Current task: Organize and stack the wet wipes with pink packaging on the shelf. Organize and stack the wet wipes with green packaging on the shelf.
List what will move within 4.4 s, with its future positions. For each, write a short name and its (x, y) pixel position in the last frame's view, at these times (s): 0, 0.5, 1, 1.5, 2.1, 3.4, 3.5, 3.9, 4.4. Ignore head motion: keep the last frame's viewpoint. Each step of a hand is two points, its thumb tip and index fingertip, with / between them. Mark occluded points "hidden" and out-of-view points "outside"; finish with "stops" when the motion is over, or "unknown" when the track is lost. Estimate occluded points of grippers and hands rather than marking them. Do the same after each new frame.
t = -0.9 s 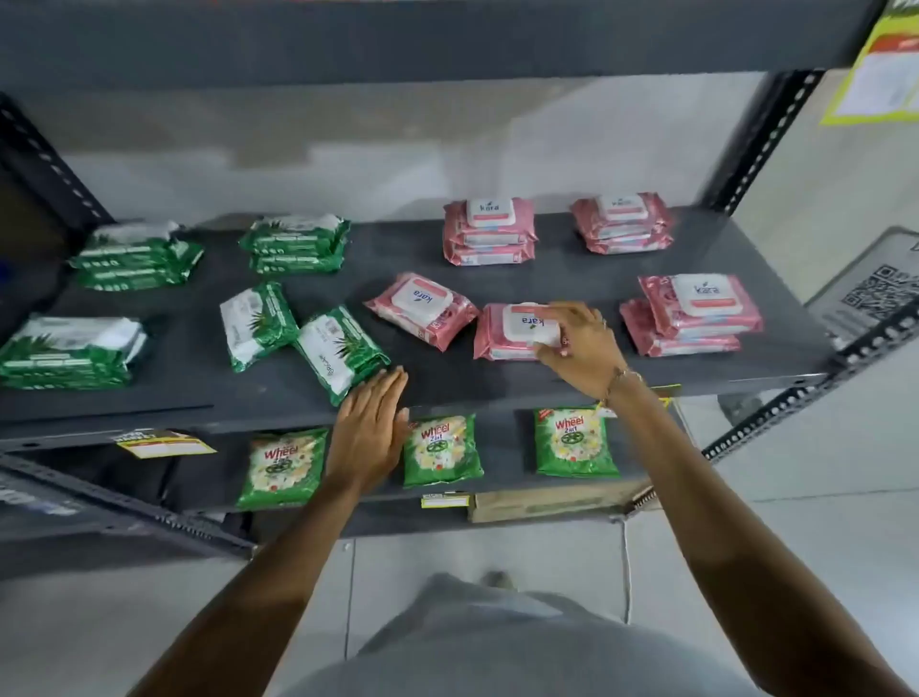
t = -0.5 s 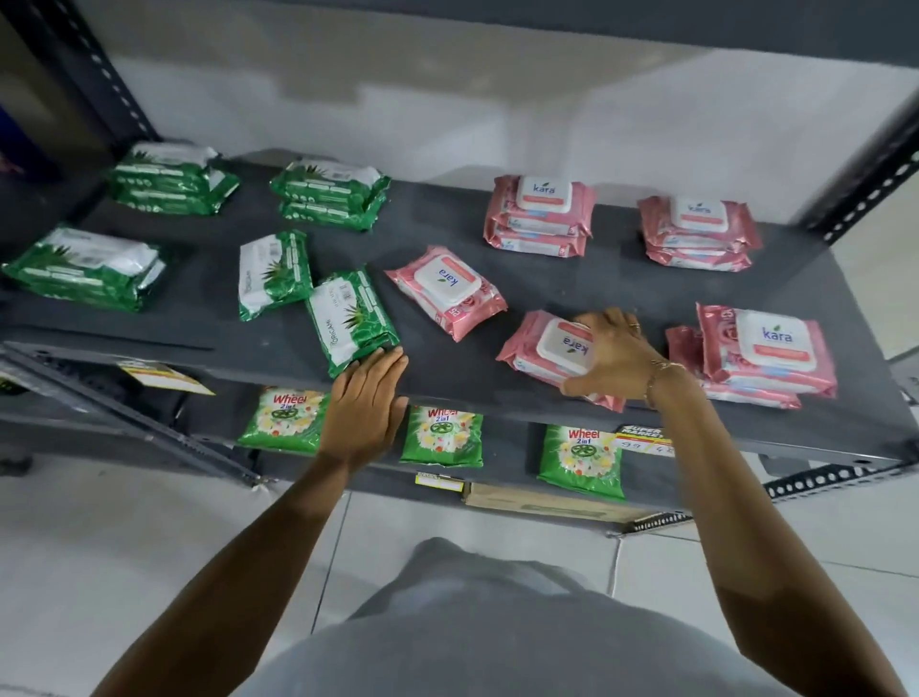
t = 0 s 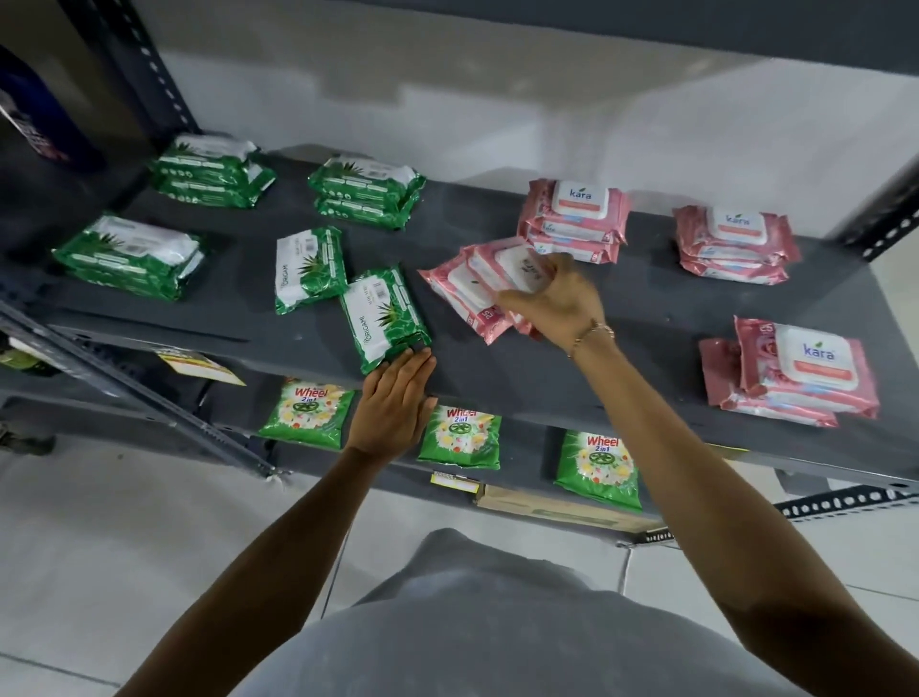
pink Kara wet wipes pack: (514, 280) (480, 270) (504, 280) (552, 324) (569, 312) (581, 325) stops
pink Kara wet wipes pack: (465, 296) (465, 296) (498, 310) (556, 356) (560, 349) (571, 361) stops
left hand: (431, 386)/(426, 359) (437, 393)/(435, 362) (496, 291)/(490, 316) (520, 316)/(471, 320) (537, 297)/(539, 330) (531, 285)/(514, 327) (474, 275)/(476, 294) (248, 347)/(239, 332) (248, 356)/(244, 337)
right hand: (498, 293)/(532, 266) (473, 256)/(509, 258) (511, 282)/(516, 306) (581, 298)/(629, 298) (593, 304)/(595, 341) (619, 308)/(628, 345) (626, 280)/(647, 282) (394, 309)/(401, 298) (348, 339)/(385, 295)

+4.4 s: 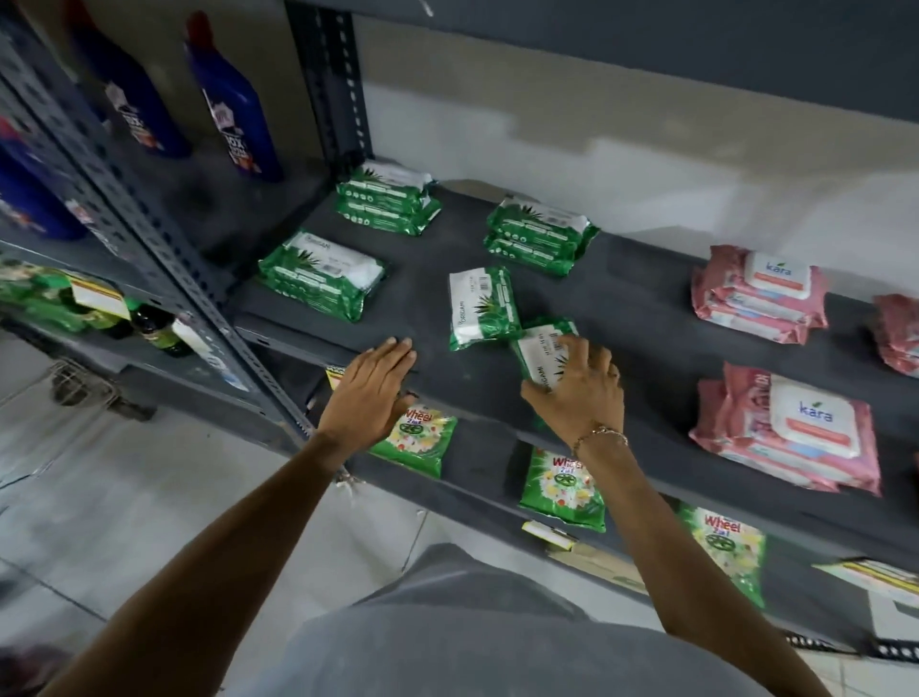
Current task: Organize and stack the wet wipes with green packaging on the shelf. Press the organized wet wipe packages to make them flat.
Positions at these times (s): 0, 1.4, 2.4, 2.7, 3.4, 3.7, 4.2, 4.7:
green and white wet wipes pack: (550, 362) (486, 293) (496, 318) stops
green and white wet wipes pack: (482, 306) (487, 323) (490, 347) (490, 347) (493, 348) (491, 348) (501, 355) (501, 355)
left hand: (414, 386)/(401, 362) (469, 287)/(460, 317) (455, 281)/(455, 303) (456, 282)/(456, 305) (460, 284)/(455, 304) (461, 271)/(443, 266) (519, 312)/(507, 279) (511, 316)/(502, 280)
right hand: (524, 387)/(563, 347) (496, 302)/(504, 321) (511, 321)/(531, 358) (517, 319)/(551, 345) (522, 327)/(535, 351) (530, 323)/(538, 357) (811, 403)/(801, 395) (794, 399)/(794, 385)

